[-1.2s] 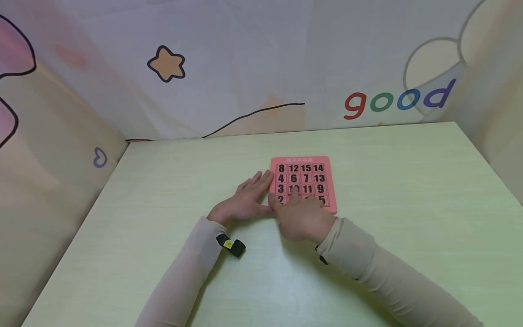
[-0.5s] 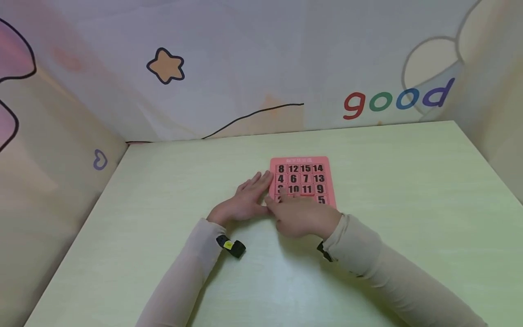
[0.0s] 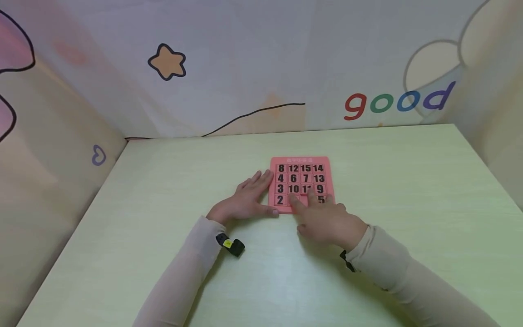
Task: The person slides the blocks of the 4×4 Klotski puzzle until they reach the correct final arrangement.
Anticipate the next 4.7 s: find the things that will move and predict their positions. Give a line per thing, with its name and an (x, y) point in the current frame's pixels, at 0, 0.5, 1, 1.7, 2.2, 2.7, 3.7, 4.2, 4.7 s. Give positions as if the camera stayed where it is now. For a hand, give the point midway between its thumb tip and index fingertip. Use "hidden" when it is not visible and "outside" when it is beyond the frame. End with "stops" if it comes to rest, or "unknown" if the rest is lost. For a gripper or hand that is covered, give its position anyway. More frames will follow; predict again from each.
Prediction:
pink tile number 5: (321, 200) (308, 201) stops
pink tile number 9: (320, 189) (320, 189) (320, 190) hidden hidden hidden (321, 201) stops
right hand: (294, 208) (282, 217) (297, 202) (298, 208) (307, 187) (306, 194) (310, 180) (310, 186) (303, 176)

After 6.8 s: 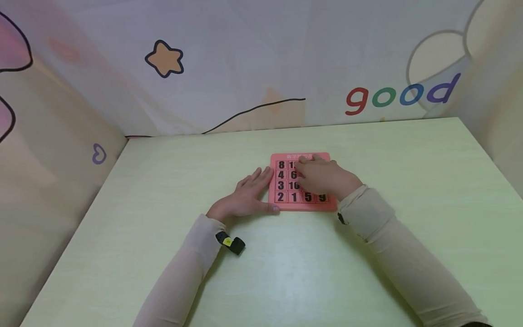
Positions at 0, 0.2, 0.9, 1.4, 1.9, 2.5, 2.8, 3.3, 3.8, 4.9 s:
pink tile number 8: (281, 164) (281, 164) (281, 164) (284, 164) (296, 165) stops
pink tile number 12: (293, 164) (295, 164) (302, 165) (306, 166) stops
right hand: (296, 172) (289, 172) (301, 180) (284, 175) (296, 177) (294, 180) (286, 185) (283, 184) (282, 186) (283, 195)

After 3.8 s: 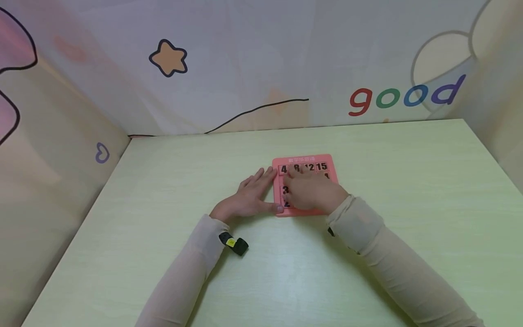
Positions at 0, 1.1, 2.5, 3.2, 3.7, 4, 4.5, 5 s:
pink tile number 2: (287, 203) (287, 203) hidden (286, 190) stops
pink tile number 3: (285, 190) (285, 186) (284, 179) stops
right hand: (284, 187) (286, 196) (291, 213) (289, 203) (296, 206) (304, 212) (298, 209) (292, 204)

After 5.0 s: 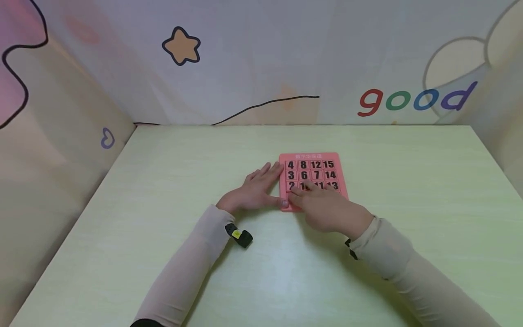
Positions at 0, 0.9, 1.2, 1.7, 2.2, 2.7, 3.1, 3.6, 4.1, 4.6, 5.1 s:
pink tile number 5: (321, 196) (321, 196) (321, 196) (321, 196) (321, 197) (308, 197) stops
pink tile number 9: (335, 197) (335, 197) (335, 197) (335, 197) (335, 197) (335, 197) (335, 197) (329, 197) (327, 197) (324, 197) (321, 197)
right hand: (299, 200) (290, 204) (288, 203) (291, 201) (300, 208) (290, 206) (297, 206) (299, 207) (306, 201) (312, 196) (315, 198)

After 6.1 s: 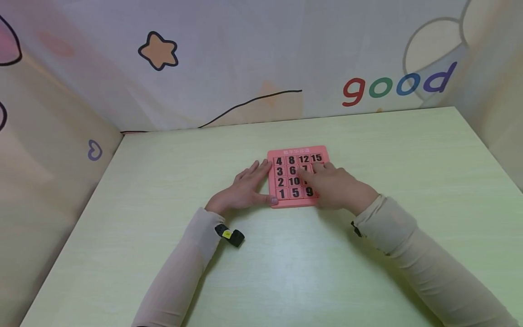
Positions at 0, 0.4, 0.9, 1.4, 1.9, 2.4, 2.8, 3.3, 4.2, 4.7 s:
pink tile number 8: (291, 160) (291, 160) (291, 160) (291, 160) (291, 160) (291, 160) (291, 160) (291, 159) (303, 158) (303, 158)
pink tile number 12: (304, 159) (304, 159) (304, 159) (304, 159) (304, 159) (304, 159) (316, 158) stops
right hand: (305, 186) (306, 182) (306, 181) (303, 184) (304, 182) (301, 181) (305, 181) (290, 184) (282, 183) (278, 183)

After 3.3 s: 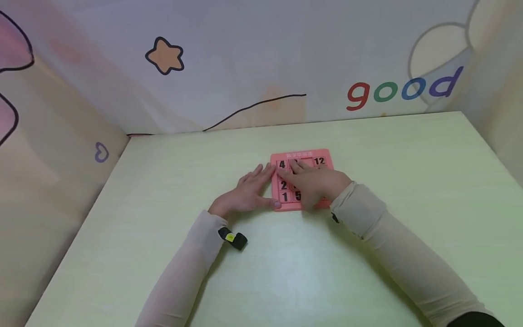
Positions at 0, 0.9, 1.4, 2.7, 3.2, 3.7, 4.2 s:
pink tile number 3: hidden hidden hidden (283, 174) (284, 165) stops
pink tile number 4: (282, 164) (282, 164) (286, 164) (295, 162) stops
pink tile number 8: (295, 163) (307, 161) stops
right hand: (294, 187) (286, 186) (282, 186) (285, 191) (286, 187) (285, 189) (280, 198)

